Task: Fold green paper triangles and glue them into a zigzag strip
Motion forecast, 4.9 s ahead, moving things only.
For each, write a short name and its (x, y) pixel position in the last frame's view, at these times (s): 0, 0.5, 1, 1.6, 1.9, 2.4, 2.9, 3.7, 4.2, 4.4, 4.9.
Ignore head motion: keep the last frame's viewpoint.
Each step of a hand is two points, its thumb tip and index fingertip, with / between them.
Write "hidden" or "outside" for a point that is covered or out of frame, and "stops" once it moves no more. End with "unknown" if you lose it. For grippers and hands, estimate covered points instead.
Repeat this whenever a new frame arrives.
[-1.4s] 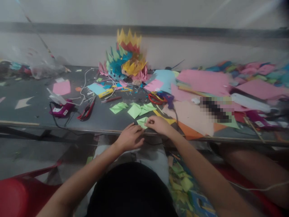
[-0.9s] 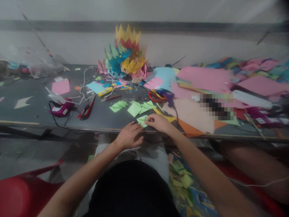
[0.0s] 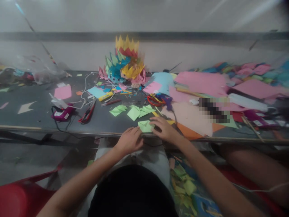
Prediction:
light green folded paper: (145, 126) (144, 126) (142, 124) (141, 124) (140, 123) (142, 125) (143, 122) (140, 116) stops
light green folded paper: (134, 113) (134, 113) (134, 113) (134, 113) (134, 113) (134, 113) (130, 112) (134, 126) (132, 123) stops
left hand: (142, 138)/(143, 132) (140, 129)/(139, 129) (141, 129)/(141, 128) (141, 130)/(142, 128) (144, 134)/(145, 134) (144, 136)/(145, 134) (132, 115)/(128, 111) (127, 126)/(133, 127) (131, 128)/(134, 127) (132, 130)/(134, 128) (133, 130)/(134, 129)
right hand: (151, 129)/(149, 125) (146, 135)/(142, 128) (147, 127)/(146, 128) (144, 126)/(146, 127) (143, 126)/(146, 127) (152, 125)/(151, 124) (148, 126)/(148, 124) (134, 132)/(134, 125) (138, 129)/(136, 131) (138, 128)/(137, 130) (138, 127)/(138, 128)

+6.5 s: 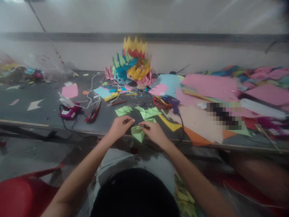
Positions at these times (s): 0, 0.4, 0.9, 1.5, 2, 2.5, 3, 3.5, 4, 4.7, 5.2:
light green folded paper: (138, 133) (139, 135) (138, 135) (138, 135) (139, 134) (137, 126) (137, 123) (137, 124) stops
left hand: (133, 121)/(133, 123) (134, 129)/(136, 128) (134, 128)/(136, 129) (133, 130)/(135, 129) (133, 131)/(136, 129) (134, 122)/(135, 123) (137, 130)/(137, 131) (137, 131)/(136, 132) (137, 131)/(136, 132) (136, 130)/(136, 131) (136, 131)/(139, 125)
right hand: (141, 127)/(138, 126) (141, 127)/(140, 127) (144, 130)/(140, 130) (143, 130)/(140, 130) (150, 129)/(145, 130) (143, 126)/(139, 126) (143, 127)/(140, 128) (142, 133)/(140, 134) (142, 129)/(143, 131) (141, 130)/(143, 131) (144, 131)/(141, 130)

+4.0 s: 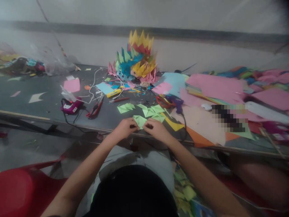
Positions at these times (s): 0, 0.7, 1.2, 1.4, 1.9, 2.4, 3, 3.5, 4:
light green folded paper: (140, 122) (139, 121) (141, 122) (140, 124) (139, 133) stops
left hand: (139, 129)/(139, 130) (138, 128)/(138, 129) (138, 129)/(141, 123) (135, 128)/(139, 124) (142, 124)/(142, 127) (134, 125)/(137, 125) (136, 125)/(138, 126) (135, 126)/(137, 127) (134, 128)/(138, 125)
right hand: (144, 127)/(146, 130) (143, 128)/(146, 129) (146, 129)/(143, 128) (146, 129)/(143, 128) (142, 128)/(139, 124) (142, 126)/(137, 125) (144, 126)/(141, 127) (144, 128)/(140, 129) (149, 128)/(147, 130)

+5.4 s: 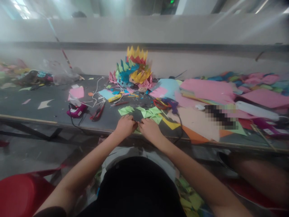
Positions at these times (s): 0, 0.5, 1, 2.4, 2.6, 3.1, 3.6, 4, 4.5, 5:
left hand: (136, 124)/(134, 126) (136, 123)/(136, 124) (137, 125)/(135, 127) (135, 126)/(133, 128) (135, 128)/(135, 127) (133, 131)/(136, 127) (136, 129)/(137, 129) (136, 139)/(139, 129) (135, 141)/(139, 130) (135, 142)/(139, 131)
right hand: (139, 125)/(140, 125) (141, 126)/(142, 126) (141, 125)/(142, 126) (139, 123)/(137, 123) (139, 123)/(137, 122) (139, 124)/(137, 123) (139, 124)/(137, 125) (139, 123)/(136, 121) (138, 120)/(135, 119) (144, 126)/(140, 125)

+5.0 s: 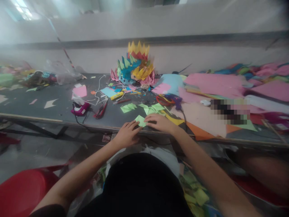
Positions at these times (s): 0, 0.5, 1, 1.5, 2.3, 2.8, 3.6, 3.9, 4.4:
left hand: (139, 139)/(142, 128) (139, 138)/(142, 128) (140, 139)/(143, 128) (135, 121)/(138, 122) (136, 121)/(136, 120) (134, 122)/(137, 122) (134, 127)/(139, 126) (130, 128)/(137, 123) (137, 130)/(141, 127)

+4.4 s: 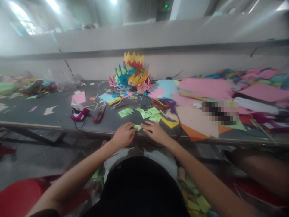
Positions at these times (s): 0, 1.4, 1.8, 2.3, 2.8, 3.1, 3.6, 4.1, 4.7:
light green folded paper: (155, 118) (155, 118) (155, 118) (155, 118) (156, 119) (151, 126) (146, 130) stops
light green folded paper: (138, 127) (137, 128) (137, 128) (139, 129) (134, 112) stops
left hand: (134, 133)/(138, 129) (136, 126)/(134, 127) (135, 126)/(136, 123) (140, 137)/(138, 126) (146, 121)/(142, 115) (149, 125)/(149, 122) (142, 124)/(141, 125) (143, 125)/(142, 126) (140, 126)/(142, 125)
right hand: (144, 130)/(139, 127) (139, 125)/(140, 128) (139, 126)/(141, 128) (142, 126)/(142, 128) (159, 118)/(157, 117) (155, 122)/(153, 122) (149, 124)/(148, 126) (149, 125)/(146, 127) (152, 126)/(148, 126)

